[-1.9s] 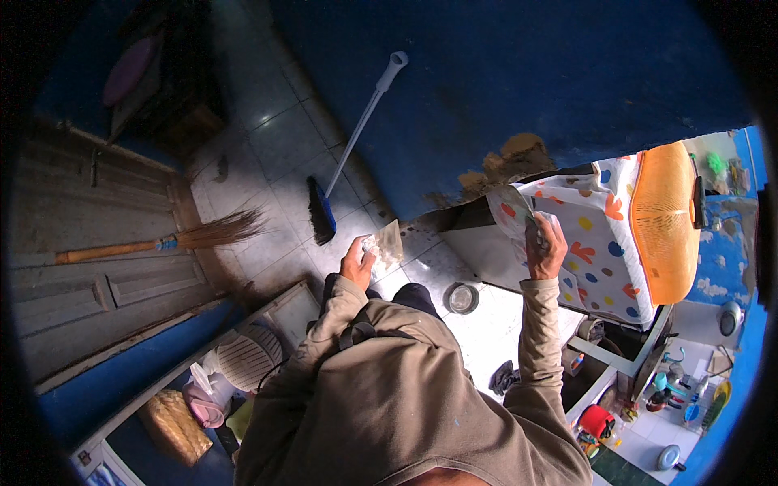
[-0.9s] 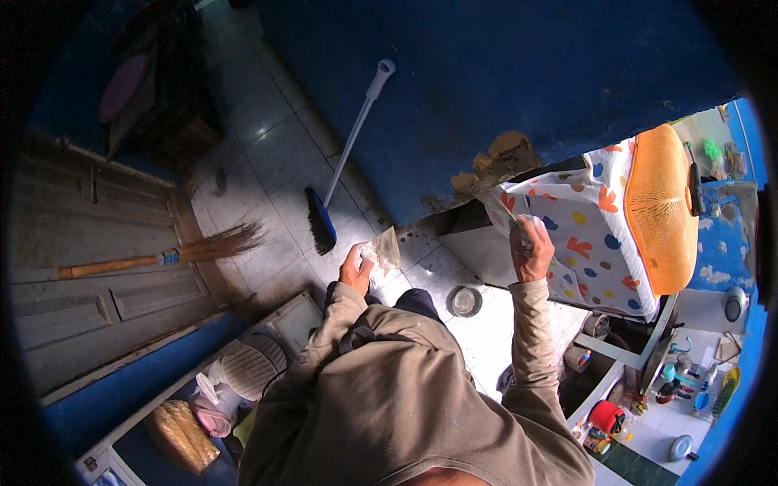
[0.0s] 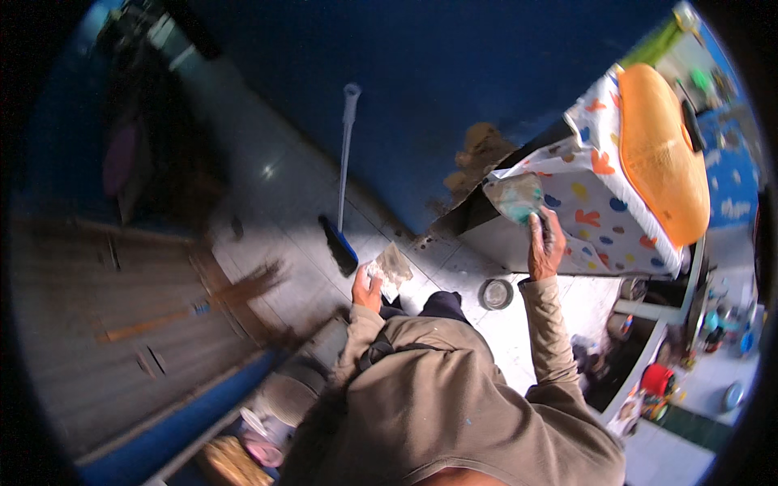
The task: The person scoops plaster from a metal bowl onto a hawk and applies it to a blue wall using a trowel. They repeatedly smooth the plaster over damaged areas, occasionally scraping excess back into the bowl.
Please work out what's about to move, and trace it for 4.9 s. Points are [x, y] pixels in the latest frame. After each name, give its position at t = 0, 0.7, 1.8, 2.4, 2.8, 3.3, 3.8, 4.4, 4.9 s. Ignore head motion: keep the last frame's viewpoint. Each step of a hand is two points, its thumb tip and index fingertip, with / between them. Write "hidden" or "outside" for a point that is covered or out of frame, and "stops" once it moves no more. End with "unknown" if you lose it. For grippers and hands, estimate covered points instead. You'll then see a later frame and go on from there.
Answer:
teal-handled putty knife: [520, 200] [486, 214] [504, 203] [459, 273] [450, 285] [475, 211] [469, 206] [463, 223] [471, 207]
wide metal scraper used as hawk: [389, 269] [370, 278] [384, 265] [416, 259] [412, 260] [379, 273] [373, 272] stops
left hand: [379, 276]/[373, 263] [360, 276]/[354, 268] [373, 264]/[368, 253] [406, 255]/[412, 241] [407, 258]/[419, 245] [366, 259]/[375, 249] [360, 260]/[365, 249] [361, 263]/[366, 257] [357, 264]/[362, 255]
right hand: [527, 219]/[532, 209] [483, 234]/[497, 210] [522, 207]/[509, 231] [473, 295]/[474, 268] [472, 288]/[461, 296] [473, 229]/[475, 214] [466, 223]/[468, 211] [465, 230]/[465, 219] [473, 224]/[470, 212]

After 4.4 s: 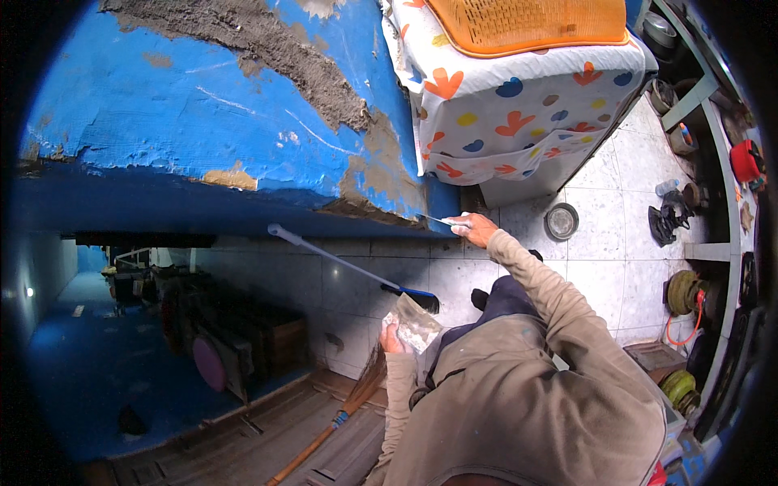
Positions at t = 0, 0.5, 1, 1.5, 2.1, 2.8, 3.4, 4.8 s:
teal-handled putty knife: [447, 221] [434, 209] [398, 192] [390, 181] [382, 202] [401, 179] [400, 185] [403, 130]
right hand: [452, 226]/[448, 215] [445, 222]/[439, 212] [420, 212]/[407, 193] [415, 208]/[400, 185] [412, 220]/[398, 193] [421, 187]/[410, 172] [421, 195]/[407, 178] [413, 144]/[409, 132]

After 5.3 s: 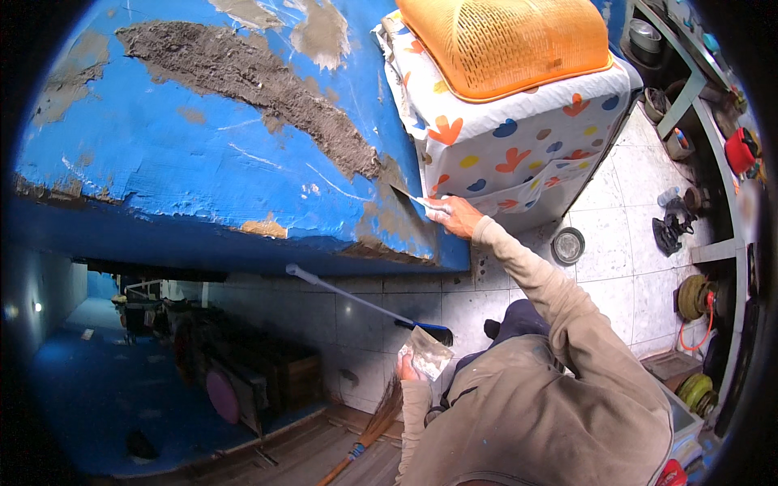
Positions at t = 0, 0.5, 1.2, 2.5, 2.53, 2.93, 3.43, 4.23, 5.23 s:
teal-handled putty knife: [417, 200] [415, 183] [417, 193] [427, 207] [425, 204] [426, 214] [426, 211] [413, 205] [420, 235]
right hand: [429, 214]/[423, 200] [429, 195]/[423, 189] [434, 198]/[425, 194] [457, 220]/[435, 202] [456, 219]/[434, 200] [456, 225]/[434, 206] [451, 222]/[433, 206] [451, 218]/[426, 201] [438, 249]/[430, 237]

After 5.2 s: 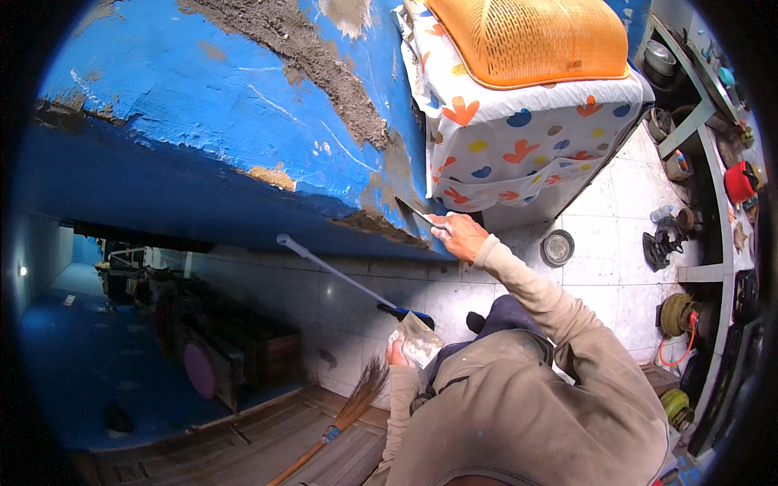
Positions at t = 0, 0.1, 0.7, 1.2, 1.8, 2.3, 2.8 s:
teal-handled putty knife: [419, 215] [420, 226] [434, 213] [420, 211] [446, 282] [477, 253] [445, 283]
wide metal scraper used as hawk: [417, 340] [419, 340] [418, 340] [420, 335] [407, 293] [398, 292] [394, 300]
left hand: [400, 338]/[401, 328] [402, 335]/[404, 326] [402, 339]/[403, 328] [402, 332]/[403, 322] [393, 302]/[390, 283] [377, 311]/[370, 301] [393, 313]/[392, 308]
right hand: [436, 231]/[429, 218] [439, 236]/[431, 224] [452, 214]/[452, 212] [438, 209]/[446, 203] [492, 269]/[453, 273] [507, 269]/[493, 252] [481, 286]/[465, 283]

